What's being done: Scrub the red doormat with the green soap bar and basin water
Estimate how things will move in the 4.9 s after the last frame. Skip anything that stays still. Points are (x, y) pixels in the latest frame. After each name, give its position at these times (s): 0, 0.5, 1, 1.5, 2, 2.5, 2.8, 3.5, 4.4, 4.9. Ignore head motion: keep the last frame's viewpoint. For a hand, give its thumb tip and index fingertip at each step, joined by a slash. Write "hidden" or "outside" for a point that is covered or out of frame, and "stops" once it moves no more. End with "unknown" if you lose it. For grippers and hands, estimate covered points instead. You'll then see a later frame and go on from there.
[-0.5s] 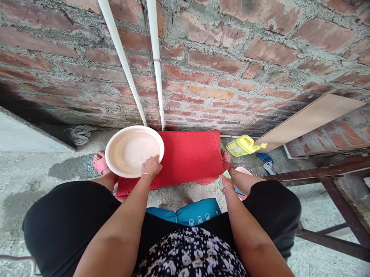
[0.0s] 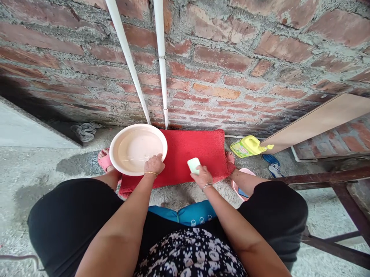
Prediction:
pale green scrub brush: (194, 165) (188, 165) (182, 165) (189, 163) (218, 162) (171, 167) (219, 159) (190, 158) (210, 155) (179, 158)

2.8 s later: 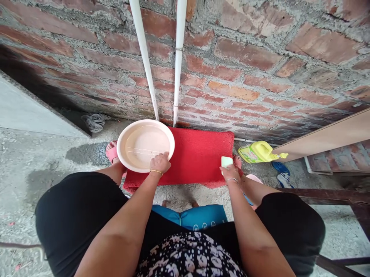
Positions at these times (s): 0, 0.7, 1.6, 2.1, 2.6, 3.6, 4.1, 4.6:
pale green scrub brush: (227, 162) (196, 159) (218, 157) (185, 158) (236, 167) (239, 168) (176, 172) (224, 165)
right hand: (220, 167)/(225, 167) (197, 168)/(200, 164) (214, 164)/(218, 163) (186, 167)/(190, 162) (228, 165)/(231, 169) (233, 165)/(236, 170) (179, 181)/(180, 174) (221, 165)/(223, 168)

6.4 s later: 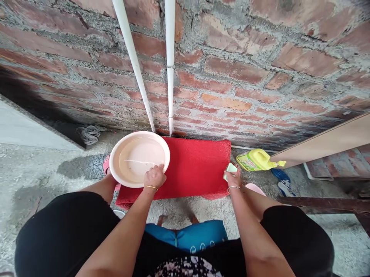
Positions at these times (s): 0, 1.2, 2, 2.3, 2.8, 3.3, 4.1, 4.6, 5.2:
pale green scrub brush: hidden (207, 172) (177, 159) (235, 164) (176, 153) (235, 162) (234, 156) (173, 145) (237, 155)

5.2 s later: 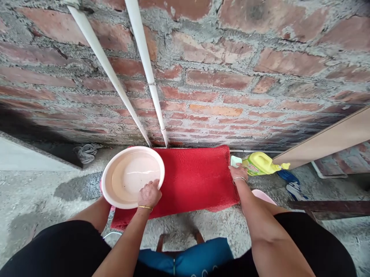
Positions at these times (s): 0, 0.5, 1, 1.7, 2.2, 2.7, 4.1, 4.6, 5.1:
pale green scrub brush: (236, 162) (229, 161) (186, 154) (176, 161) (169, 166) (243, 173) (233, 179) (169, 194) (193, 186)
left hand: (155, 190)/(158, 181) (155, 190)/(158, 182) (155, 190)/(158, 182) (155, 190)/(158, 183) (155, 190)/(158, 184) (155, 190)/(158, 184) (156, 190)/(159, 183) (158, 190)/(159, 183) (164, 187)/(159, 183)
right hand: (230, 165)/(237, 164) (225, 168)/(230, 164) (184, 162)/(187, 156) unknown

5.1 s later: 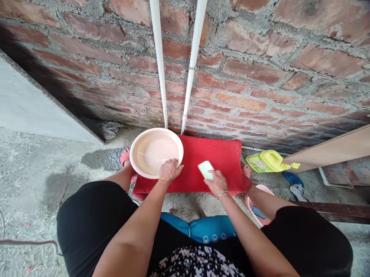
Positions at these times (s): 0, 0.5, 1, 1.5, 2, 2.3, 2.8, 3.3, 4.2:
pale green scrub brush: (206, 170) (236, 179) (194, 189) (210, 182) (235, 188) (227, 194) (187, 168) (228, 167) (242, 168)
right hand: (206, 181)/(208, 174) (231, 184)/(235, 178) (202, 199)/(197, 190) (217, 193)/(212, 182) (241, 198)/(237, 190) (235, 202)/(228, 194) (191, 178)/(190, 169) (226, 176)/(230, 170) (238, 173)/(242, 170)

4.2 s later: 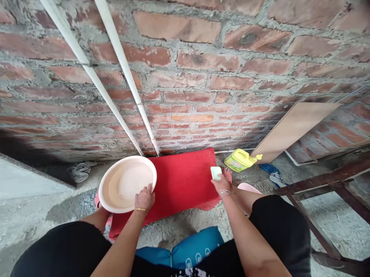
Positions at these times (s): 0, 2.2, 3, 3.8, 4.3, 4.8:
pale green scrub brush: (216, 173) hidden (189, 161) (219, 160) (160, 159) (220, 160)
left hand: (153, 193)/(152, 185) (150, 196)/(150, 194) stops

